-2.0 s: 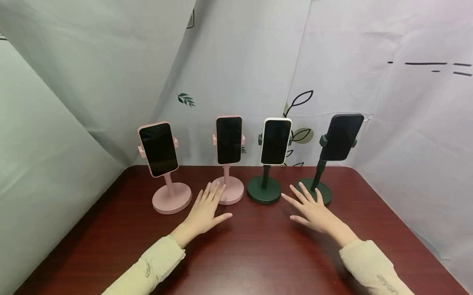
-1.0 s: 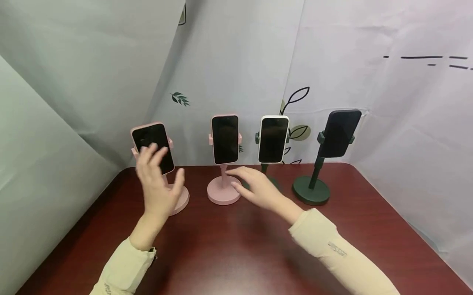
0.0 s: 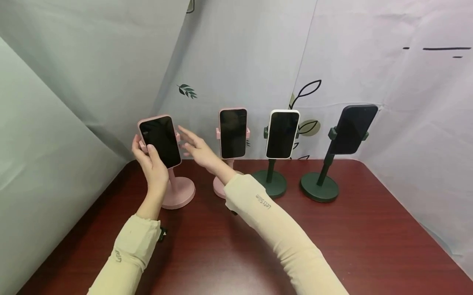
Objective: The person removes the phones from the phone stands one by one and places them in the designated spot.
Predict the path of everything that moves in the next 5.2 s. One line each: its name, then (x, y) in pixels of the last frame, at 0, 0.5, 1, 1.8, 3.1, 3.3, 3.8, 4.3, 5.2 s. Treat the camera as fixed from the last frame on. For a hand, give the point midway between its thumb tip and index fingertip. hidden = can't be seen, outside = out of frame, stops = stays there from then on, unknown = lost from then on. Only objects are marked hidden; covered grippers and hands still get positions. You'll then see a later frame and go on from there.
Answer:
phone in pink case: (161, 143) (164, 144) (176, 147) (251, 165) (266, 175) (265, 175) (266, 174) (267, 175) (269, 182)
pink phone stand: (172, 176) (176, 179) (186, 183) (251, 204) (262, 208) stops
left hand: (136, 139) (143, 138) (159, 145) (234, 159) (244, 176) (246, 177) (241, 178) stops
right hand: (176, 135) (177, 140) (193, 142) (266, 161) (269, 147) (247, 150) (248, 151) (250, 154) (261, 162)

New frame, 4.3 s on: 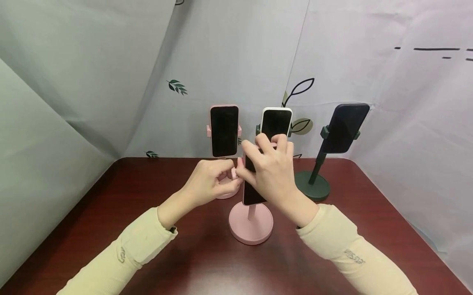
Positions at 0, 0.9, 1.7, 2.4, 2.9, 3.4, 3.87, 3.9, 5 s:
phone in pink case: (258, 175) (260, 182) (261, 186) (302, 209) (298, 216) (295, 220) (293, 220) (293, 220) (293, 230)
left hand: (231, 180) (232, 177) (235, 176) (267, 167) (267, 163) (267, 163) (264, 162) stops
right hand: (241, 152) (252, 162) (258, 162) (306, 173) (284, 187) (275, 194) (272, 195) (272, 195) (271, 208)

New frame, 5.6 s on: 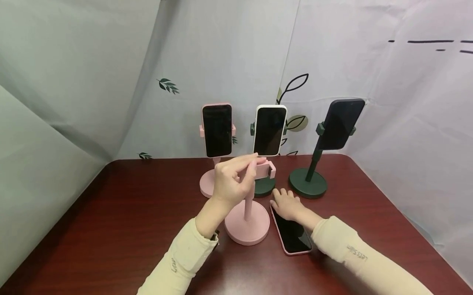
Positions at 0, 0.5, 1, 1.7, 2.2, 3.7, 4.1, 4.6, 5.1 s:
pink phone stand: (248, 204) (252, 204) (249, 204) (236, 203) (177, 184) (161, 177) stops
left hand: (256, 161) (253, 157) (250, 176) (235, 186) (173, 168) (151, 165) (193, 139) (202, 131) (207, 138)
right hand: (270, 201) (275, 185) (265, 202) (261, 210) (263, 210) (251, 175) (232, 146) (229, 129) (234, 137)

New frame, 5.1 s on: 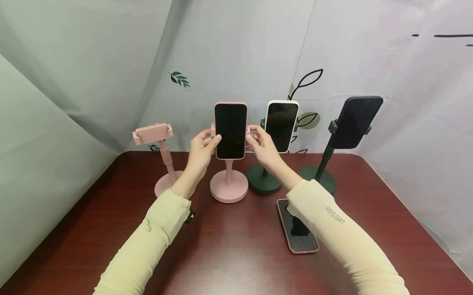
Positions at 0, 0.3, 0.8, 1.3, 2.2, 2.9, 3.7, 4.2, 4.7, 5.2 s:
phone in pink case: (231, 131) (236, 145) (251, 169) (255, 169) (251, 169) (254, 171) (256, 174) (256, 176) (253, 179) (255, 183)
pink phone stand: (229, 169) (236, 184) (246, 207) stops
left hand: (216, 133) (220, 148) (232, 175) (235, 175) (230, 168) (231, 175) (229, 176) (229, 174) (231, 173) (235, 165)
right hand: (243, 133) (252, 147) (267, 172) (271, 174) (228, 140) (232, 143) (239, 152) (239, 157) (241, 156) (259, 152)

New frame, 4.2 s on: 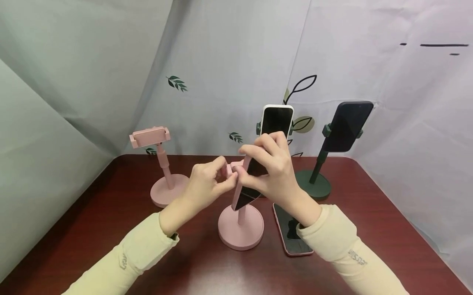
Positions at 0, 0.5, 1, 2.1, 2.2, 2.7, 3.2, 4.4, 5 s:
phone in pink case: (251, 178) (248, 181) (250, 184) (318, 207) (322, 211) (326, 222) (327, 227) stops
left hand: (226, 176) (227, 175) (232, 167) (256, 163) (256, 163) (256, 164) (257, 164) (257, 164) (239, 169)
right hand: (236, 159) (237, 158) (255, 154) (302, 179) (303, 184) (305, 198) (303, 204) (300, 209) (281, 217)

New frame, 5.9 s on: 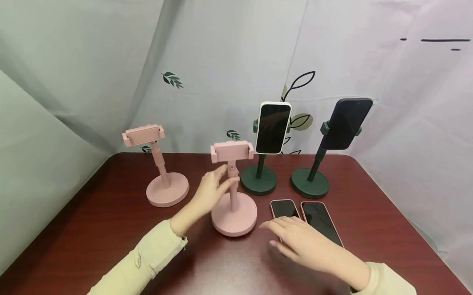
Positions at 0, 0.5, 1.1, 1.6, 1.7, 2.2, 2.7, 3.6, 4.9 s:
pink phone stand: (234, 194) (217, 166) stops
phone in white case: (273, 128) (273, 128) (273, 128) (273, 128) (273, 128) (273, 128) (274, 128) (278, 139) (259, 175)
dark green phone stand: (261, 165) (261, 165) (261, 165) (261, 165) (261, 165) (261, 165) (261, 165) (259, 177) (245, 212)
left hand: (234, 177) (215, 150) (213, 149) (215, 147) (214, 147) (228, 147) (255, 122) (257, 134) (235, 174)
right hand: (262, 237) (259, 231) (260, 225) (268, 196) (272, 182) (290, 128) (284, 122) (291, 134) (274, 172)

